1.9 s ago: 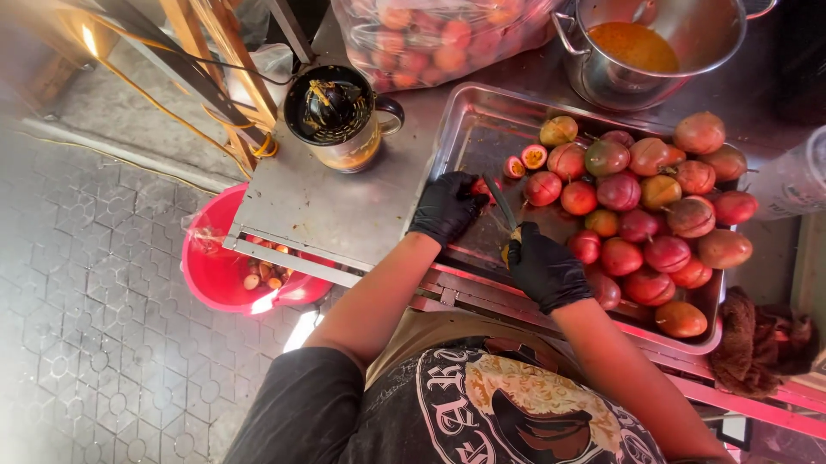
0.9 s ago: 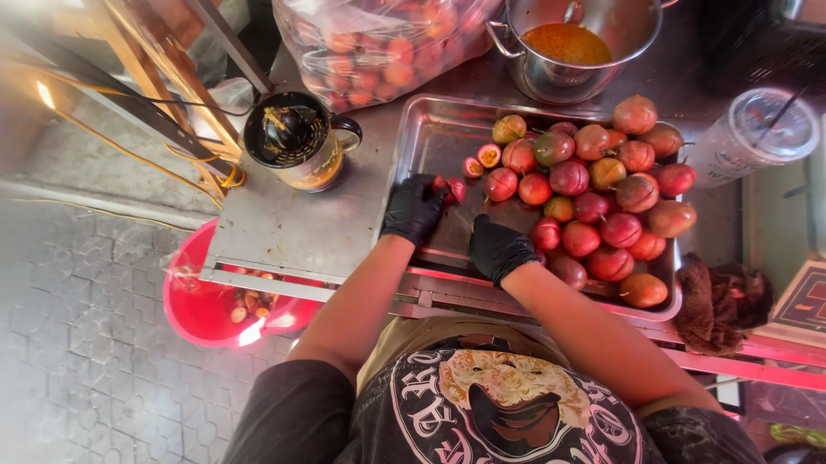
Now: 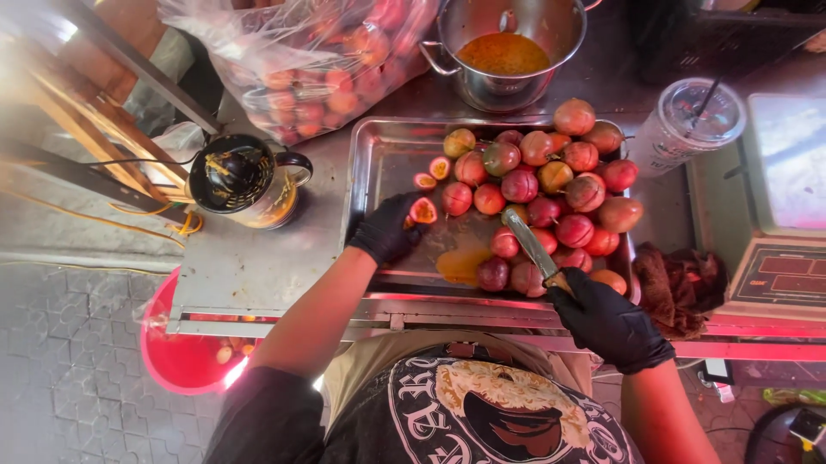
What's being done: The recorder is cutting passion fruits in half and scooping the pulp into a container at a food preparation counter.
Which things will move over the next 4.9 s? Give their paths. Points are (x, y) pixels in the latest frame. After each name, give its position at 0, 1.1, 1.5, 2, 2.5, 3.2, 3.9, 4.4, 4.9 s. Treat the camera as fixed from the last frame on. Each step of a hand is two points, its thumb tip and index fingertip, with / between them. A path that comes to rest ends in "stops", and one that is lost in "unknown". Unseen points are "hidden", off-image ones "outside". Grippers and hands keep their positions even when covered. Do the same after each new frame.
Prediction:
wooden-handled knife: (537, 254) (552, 259) (535, 231) (509, 221) (522, 222) (507, 222) (466, 229) (449, 226) (441, 234)
small red passion fruit: (422, 211) (489, 146) stops
pale orange passion fruit: hidden hidden hidden hidden hidden outside (436, 214) (424, 222) (422, 218)
left hand: (426, 225)/(424, 193) (455, 157)/(463, 105) outside (374, 13)/(384, 21) outside outside (432, 232)/(420, 209) (421, 235)/(409, 211) (421, 232)/(407, 208)
right hand: (552, 301)/(551, 289) (564, 308)/(563, 301) (545, 279)/(546, 255) (524, 265)/(520, 257) (534, 266)/(536, 259) (518, 262)/(517, 260) (477, 262)/(480, 241) (462, 258)/(466, 215) (455, 260)/(461, 240)

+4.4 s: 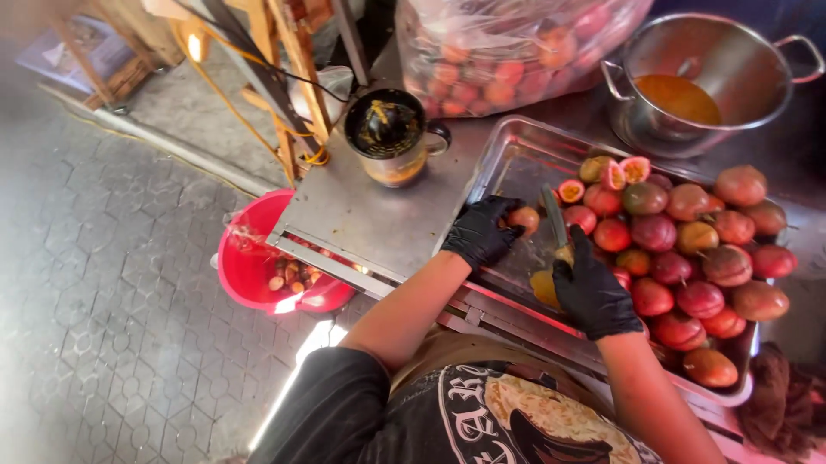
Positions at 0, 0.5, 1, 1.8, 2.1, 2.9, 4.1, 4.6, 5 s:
wooden-handled knife: (558, 232) (545, 236) (532, 218) (579, 291) (649, 292) (597, 246) (537, 244) (525, 224) (526, 244)
pale orange passion fruit: (523, 220) (522, 216) (517, 212) (521, 225) (549, 205) (696, 218) stops
left hand: (526, 231)/(520, 203) (525, 227)/(519, 200) (520, 224)/(515, 201) (533, 243)/(531, 181) (566, 226)/(578, 180) (528, 249)/(516, 212) (521, 231)/(513, 210) stops
right hand: (559, 267)/(580, 226) (552, 266)/(562, 249) (534, 237)/(549, 227) (589, 325)/(594, 318) (646, 348)/(663, 322) (593, 294)/(592, 287) (547, 280)/(554, 265) (526, 246)/(536, 238) (529, 268)/(537, 261)

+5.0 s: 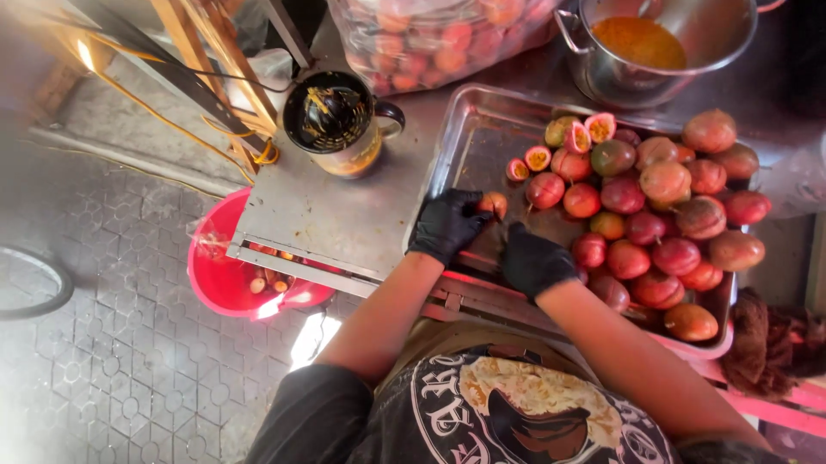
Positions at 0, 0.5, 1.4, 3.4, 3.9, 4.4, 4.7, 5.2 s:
wooden-handled knife: (501, 227) (520, 263) (675, 301) hidden hidden hidden (525, 221) (508, 217)
pinkish orange passion fruit: (492, 205) (487, 202) (709, 145) (697, 155) stops
brownish pink passion fruit: hidden hidden hidden hidden outside (495, 176) (476, 200) (483, 196)
left hand: (490, 218)/(480, 198) (482, 211)/(474, 189) (698, 154)/(727, 131) outside outside (499, 179)/(491, 142) (480, 216)/(478, 178) (489, 211)/(472, 171)
right hand: (506, 251)/(514, 242) (541, 285)/(546, 280) (681, 359)/(679, 333) unknown

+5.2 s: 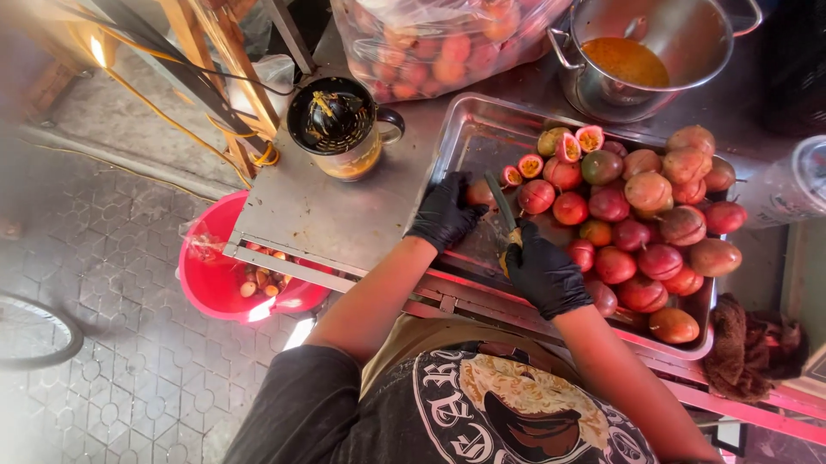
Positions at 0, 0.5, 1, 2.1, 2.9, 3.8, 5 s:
wooden-handled knife: (505, 214) (497, 199) (494, 217) (620, 273) (797, 311) (640, 255) hidden
brownish pink passion fruit: (480, 193) (479, 193) (482, 194) (491, 193) (698, 189) (693, 196) (693, 196)
left hand: (486, 208)/(471, 168) (487, 206)/(476, 181) (484, 200)/(478, 179) (504, 207)/(512, 178) (688, 190)/(718, 144) (530, 120)/(521, 43) outside
right hand: (512, 247)/(521, 229) (502, 229)/(506, 215) (496, 239)/(506, 229) (628, 331)/(638, 305) (758, 350)/(751, 326) (629, 297)/(618, 278) unknown

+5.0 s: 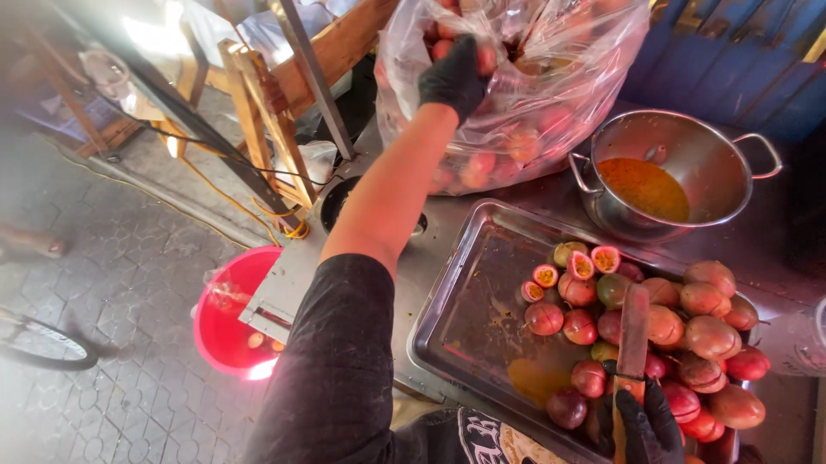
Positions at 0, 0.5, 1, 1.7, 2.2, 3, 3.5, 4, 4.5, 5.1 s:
wooden-handled knife: hidden (592, 369) (618, 388) (664, 411) (557, 297) (541, 276) (530, 268) (497, 256) (447, 263) (479, 279)
small pink passion fruit: (483, 58) (487, 221) (503, 321) (519, 229) (489, 219) stops
dusky red passion fruit: (444, 52) (476, 330) (563, 369) (563, 369) (563, 369) (563, 369) (563, 369) (563, 369) (563, 369) hidden
orange-red passion fruit: hidden hidden hidden (768, 269) (768, 269) (760, 261) (755, 258) (739, 404) stops
left hand: (487, 69)/(474, 52) (499, 239)/(500, 203) (508, 334)/(508, 307) (516, 237)/(525, 207) (567, 298)/(596, 313) (554, 309)/(559, 306) (548, 303)/(547, 294) (524, 285)/(526, 276) (472, 284)/(485, 273) (503, 314)/(512, 302)

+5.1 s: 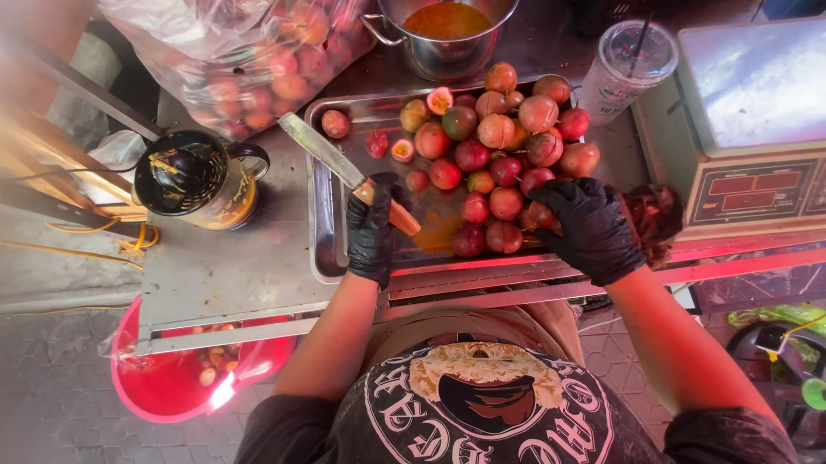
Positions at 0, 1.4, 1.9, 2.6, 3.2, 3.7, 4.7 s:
wooden-handled knife: (346, 173) (428, 179) (444, 176) (426, 189) (404, 203) (385, 189) (411, 220)
dusky red passion fruit: hidden (381, 208) (361, 180) (374, 191) (361, 194) (359, 188) (383, 195)
left hand: (382, 192)/(386, 179) (393, 223)/(374, 193) (356, 192)/(351, 163) (383, 195)/(363, 171) (375, 198)/(361, 183) stops
right hand: (536, 234)/(535, 189) (436, 211)/(429, 192) (450, 206)/(442, 188) (436, 218)/(426, 203) (422, 225)/(424, 217) (397, 208)/(403, 201) (431, 242)/(442, 235)

